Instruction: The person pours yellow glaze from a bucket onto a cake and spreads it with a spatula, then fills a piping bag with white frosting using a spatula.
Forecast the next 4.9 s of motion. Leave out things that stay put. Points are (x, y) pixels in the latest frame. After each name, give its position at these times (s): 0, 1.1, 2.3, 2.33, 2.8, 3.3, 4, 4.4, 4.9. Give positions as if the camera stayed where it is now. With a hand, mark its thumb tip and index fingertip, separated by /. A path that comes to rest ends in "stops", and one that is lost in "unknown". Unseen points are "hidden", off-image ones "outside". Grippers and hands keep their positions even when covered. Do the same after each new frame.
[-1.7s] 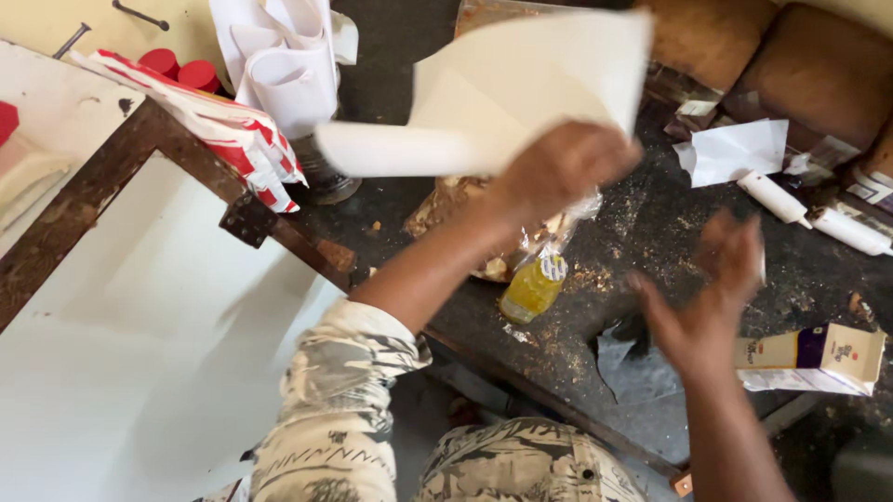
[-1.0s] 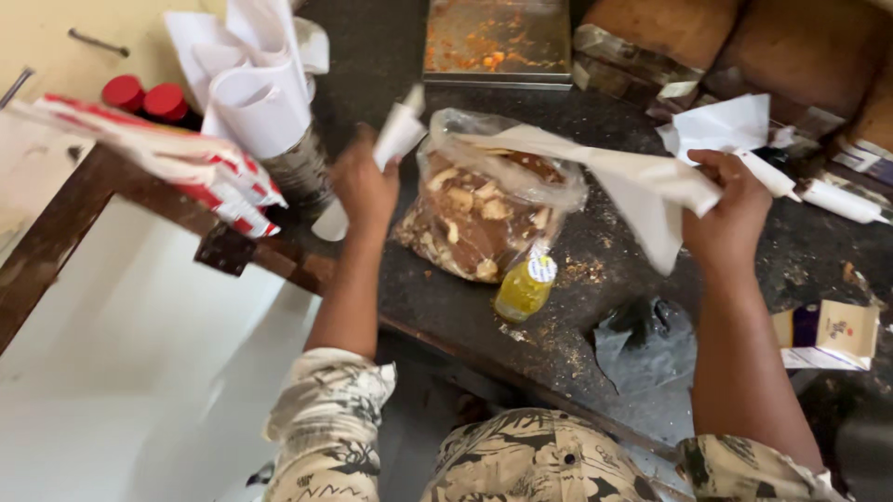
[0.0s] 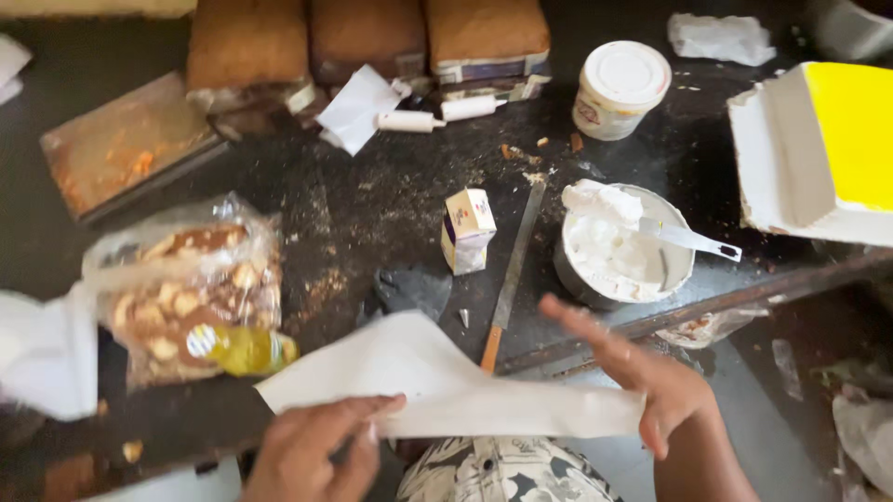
white parchment paper piping cone: (433, 383) (550, 397) (552, 363) (549, 342) (546, 311) (540, 373) (556, 390) (523, 357) (527, 351)
left hand: (371, 433)/(385, 407) (450, 418)/(482, 378) (622, 365)/(628, 322) (630, 377)/(632, 333) (597, 324)/(557, 262) (425, 310)/(463, 276) (408, 370)/(414, 352) (373, 327)/(466, 287) (564, 427)/(474, 301)
right hand: (631, 396)/(583, 303) (617, 397)/(601, 374) (576, 324)/(558, 291) (564, 330)/(546, 299) (547, 337)/(522, 315) (557, 357)/(531, 334) (575, 362)/(552, 338) (559, 349)/(539, 325) (506, 371)/(485, 348)

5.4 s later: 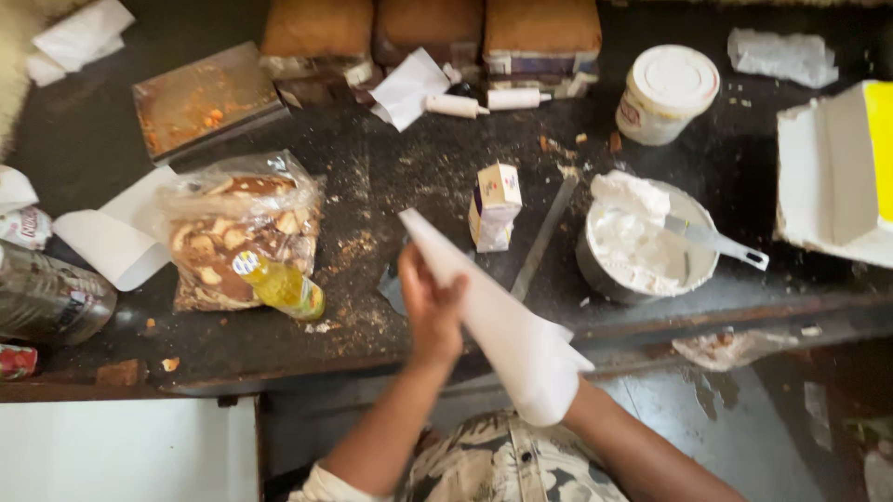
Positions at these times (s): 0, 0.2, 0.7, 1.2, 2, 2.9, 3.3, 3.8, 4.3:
white parchment paper piping cone: (502, 323) (484, 328) (488, 331) (436, 329) (434, 284) (456, 265) (451, 263) (445, 258) (477, 272)
metal frosting spatula: (687, 230) (687, 230) (687, 230) (687, 230) (687, 230) (687, 230) (683, 246) (679, 250) (578, 275)
left hand: (460, 280)/(432, 249) (436, 257)/(423, 259) (436, 263)/(419, 258) (402, 265)/(386, 253) (362, 240)/(354, 236) (408, 213)/(411, 226) (412, 215)/(415, 224) (391, 233)/(394, 236) (428, 233)/(432, 237)
right hand: (503, 355)/(495, 326) (498, 370)/(487, 342) (497, 370)/(489, 344) (429, 344)/(417, 323) (482, 280)/(480, 271) (706, 264)/(729, 234) (725, 277)/(732, 253) (716, 273)/(737, 273) (622, 288)/(657, 280)

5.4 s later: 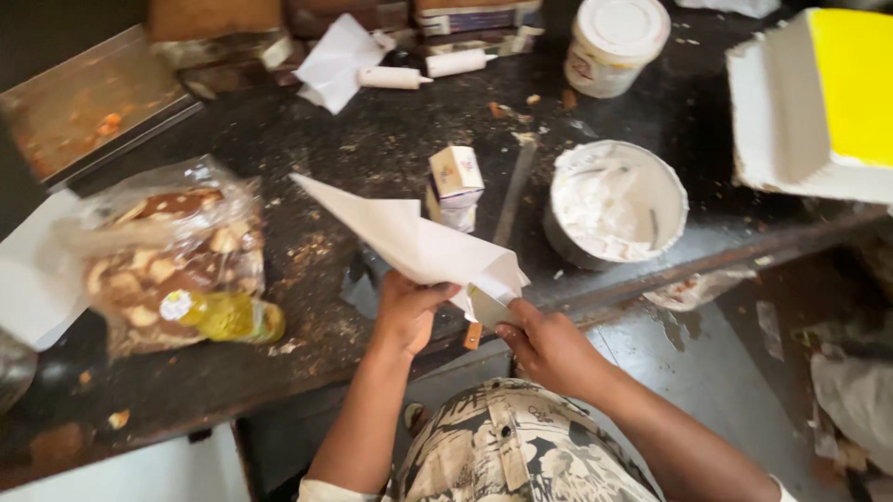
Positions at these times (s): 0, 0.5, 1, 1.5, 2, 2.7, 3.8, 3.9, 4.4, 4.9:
white parchment paper piping cone: (419, 244) (319, 211) (558, 313) (492, 270) (493, 309) (500, 241) (437, 275) (472, 263) (483, 299) (474, 286)
metal frosting spatula: (486, 304) (658, 233) (643, 226) stops
left hand: (455, 287)/(448, 258) (346, 239)/(328, 206) (539, 343)/(577, 351) (497, 335)/(459, 287) (496, 342)/(473, 276) (498, 261)/(471, 198) (433, 252)/(420, 216) (472, 266)/(461, 223) (497, 276)/(450, 218) (490, 298)/(490, 271)
right hand: (499, 329)/(513, 326) (708, 291)/(710, 288) (493, 339)/(513, 269) (493, 347)/(509, 265) (503, 300)/(510, 291) (512, 233)/(513, 195) (581, 281)/(635, 245) (556, 289)/(592, 244) (499, 248)/(484, 226) (492, 234)/(473, 222)

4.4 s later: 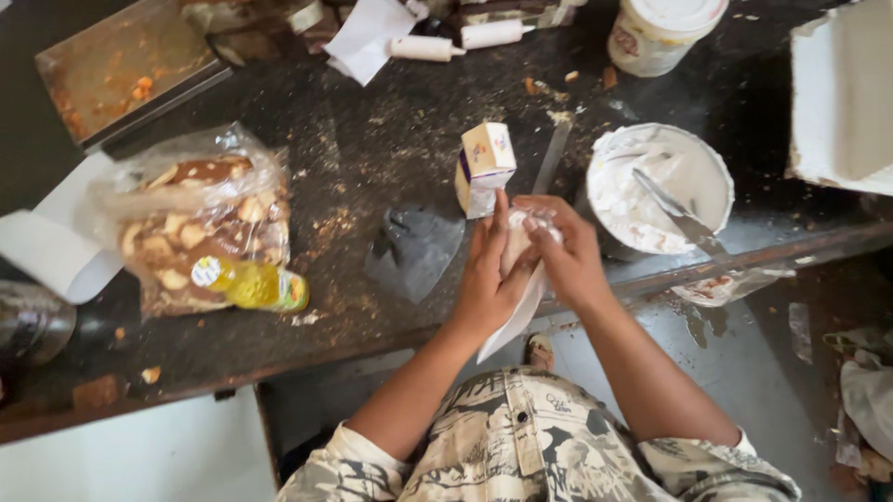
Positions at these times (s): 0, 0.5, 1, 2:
white parchment paper piping cone: (519, 279) (512, 265) (524, 279) (426, 254)
left hand: (536, 256)/(492, 192) (527, 278)/(529, 252) (544, 311)/(551, 265) (444, 270)/(407, 225)
right hand: (541, 227)/(527, 204) (535, 211)/(517, 198) (554, 224)/(531, 190) (508, 286)/(539, 251)

